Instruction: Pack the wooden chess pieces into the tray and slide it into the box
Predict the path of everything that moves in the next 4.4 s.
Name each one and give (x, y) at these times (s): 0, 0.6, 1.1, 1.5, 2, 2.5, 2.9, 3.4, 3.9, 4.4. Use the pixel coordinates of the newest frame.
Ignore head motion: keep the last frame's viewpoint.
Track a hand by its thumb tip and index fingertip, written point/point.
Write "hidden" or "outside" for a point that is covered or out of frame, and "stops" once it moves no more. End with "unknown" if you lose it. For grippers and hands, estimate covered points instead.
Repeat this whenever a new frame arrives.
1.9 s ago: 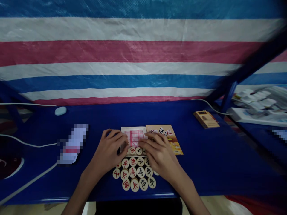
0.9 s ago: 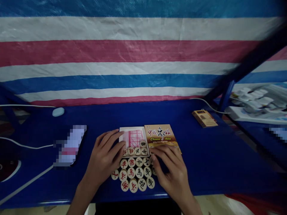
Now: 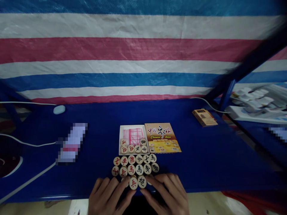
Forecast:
round wooden chess piece, red soldier character: (133, 183) (130, 140) stops
round wooden chess piece, black cannon character: (142, 182) (138, 139) stops
round wooden chess piece, red soldier character: (123, 172) (123, 172) (123, 172) (123, 172) (124, 172) (128, 156) (131, 152) (124, 141) (122, 135) (122, 135)
round wooden chess piece, black character: (148, 169) (148, 169) (148, 169) (148, 169) (148, 169) (145, 154) (139, 150) (143, 139) (142, 135) (141, 135)
left hand: (128, 186)/(129, 177) (128, 144)/(129, 139) (127, 143)/(130, 138) (118, 152)/(121, 147) (121, 174)/(121, 167) (125, 161)/(125, 153) (128, 157)/(129, 150) (122, 145)/(123, 137) (123, 138)/(123, 131) (121, 138)/(124, 132)
right hand: (148, 187)/(146, 177) (142, 143)/(140, 137) (143, 144)/(138, 138) (153, 154)/(148, 147) (151, 174)/(150, 165) (148, 160)/(147, 151) (143, 157)/(141, 148) (146, 143)/(144, 132) (145, 137)/(141, 133) (144, 137)/(138, 131)

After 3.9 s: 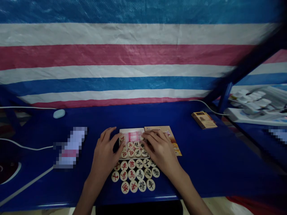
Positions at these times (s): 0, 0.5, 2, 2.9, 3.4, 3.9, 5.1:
round wooden chess piece, red chariot character: (124, 165) (124, 165) (124, 165) (123, 165) (130, 152) (130, 156) (130, 137)
round wooden chess piece, black advisor character: (147, 163) (147, 163) (147, 163) (148, 163) (138, 153) (138, 155) (135, 138)
left hand: (123, 142)/(123, 135) (121, 142)/(123, 135) (122, 170)/(122, 162) (120, 170)/(121, 162) (127, 157)/(130, 148) (129, 159)/(128, 153) (127, 137)/(129, 136)
right hand: (145, 141)/(141, 137) (143, 141)/(138, 135) (150, 169)/(149, 160) (151, 169)/(151, 162) (142, 159)/(138, 147) (141, 160)/(137, 150) (139, 137)/(134, 135)

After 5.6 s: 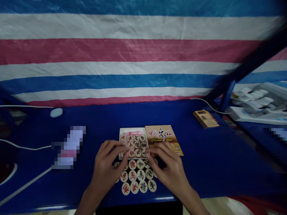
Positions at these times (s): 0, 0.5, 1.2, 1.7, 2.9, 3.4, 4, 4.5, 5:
round wooden chess piece, red horse character: (132, 176) (132, 177) (132, 155) (130, 152) (124, 132) stops
round wooden chess piece, black horse character: (141, 175) (141, 177) (140, 156) (143, 155) (142, 132) stops
left hand: (126, 152)/(129, 151) (132, 179)/(131, 172) (130, 159)/(131, 151) (127, 155)/(128, 146) (123, 134)/(126, 129) (122, 134)/(124, 132) (122, 136)/(123, 130) (118, 152)/(119, 144) (130, 169)/(130, 163)
right hand: (149, 156)/(146, 153) (144, 180)/(144, 172) (143, 160)/(142, 152) (147, 158)/(146, 149) (146, 134)/(144, 130) (144, 133)/(144, 130) (127, 135)/(126, 132) (157, 157)/(153, 152) (145, 171)/(144, 163)

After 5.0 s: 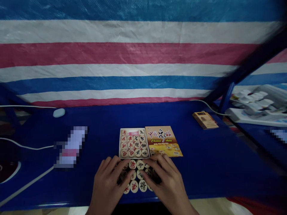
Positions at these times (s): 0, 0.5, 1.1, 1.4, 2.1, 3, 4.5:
round wooden chess piece, red elephant character: (132, 164) (132, 151) (130, 132) stops
round wooden chess piece, black soldier character: (140, 164) (140, 150) (136, 131) stops
round wooden chess piece, black chariot character: (152, 185) (152, 185) (152, 185) (152, 185) (152, 185) (152, 185) (151, 179)
left hand: (130, 168)/(130, 162) (129, 156)/(131, 147) (130, 134)/(128, 131) (129, 133)/(128, 129) (124, 129)/(125, 130) (123, 128)/(125, 128) (121, 185)/(123, 178)
right hand: (145, 170)/(143, 162) (144, 155)/(141, 147) (138, 134)/(138, 130) (138, 133)/(138, 129) (144, 128)/(142, 128) (144, 127)/(143, 128) (153, 186)/(154, 176)

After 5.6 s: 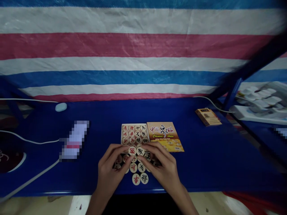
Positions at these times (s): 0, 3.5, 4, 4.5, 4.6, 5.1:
round wooden chess piece, red advisor character: (117, 169) (117, 169) (117, 169) (127, 151) (130, 153) (132, 154)
round wooden chess piece, black elephant character: (158, 166) (158, 166) (157, 166) (147, 150) (143, 153) (140, 154)
right hand: (142, 157)/(141, 147) (171, 175)/(167, 167) (161, 173)/(160, 165) (150, 157)/(149, 148) (146, 159)/(146, 149) (144, 160)/(142, 152)

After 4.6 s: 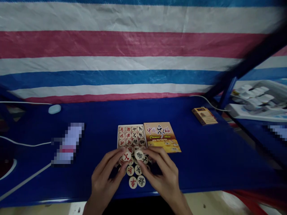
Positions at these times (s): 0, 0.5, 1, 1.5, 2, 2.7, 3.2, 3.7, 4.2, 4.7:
round wooden chess piece, red advisor character: (126, 156) (128, 157) (121, 150) (121, 151) (122, 151) (122, 151) (122, 151) (122, 151) hidden hidden
round wooden chess piece, black elephant character: (139, 155) (137, 157) (144, 149) (144, 150) (144, 149) (144, 149) (144, 149) (144, 149) hidden hidden
round wooden chess piece, red advisor character: (115, 162) (115, 162) (115, 162) (115, 162) (115, 162) (111, 167) (129, 162) (129, 162) (129, 140) (129, 141)
round wooden chess piece, black horse character: (152, 158) (152, 158) (152, 158) (152, 158) (152, 158) (156, 166) (139, 161) (138, 159) (136, 140) (136, 141)
left hand: (123, 162)/(126, 151) (125, 163)/(127, 154) (119, 153)/(119, 146) (119, 152)/(122, 145) (109, 165)/(108, 156) (110, 171)/(109, 161) (125, 166)/(128, 157) (125, 166)/(128, 157) (126, 145)/(129, 136) (123, 145)/(127, 136)
right hand: (143, 161)/(142, 151) (141, 163)/(139, 154) (148, 155)/(149, 145) (148, 154)/(143, 147) (160, 168)/(156, 160) (159, 172)/(156, 160) (141, 168)/(139, 157) (142, 165)/(140, 154) (139, 146)/(136, 136) (143, 149)/(137, 139)

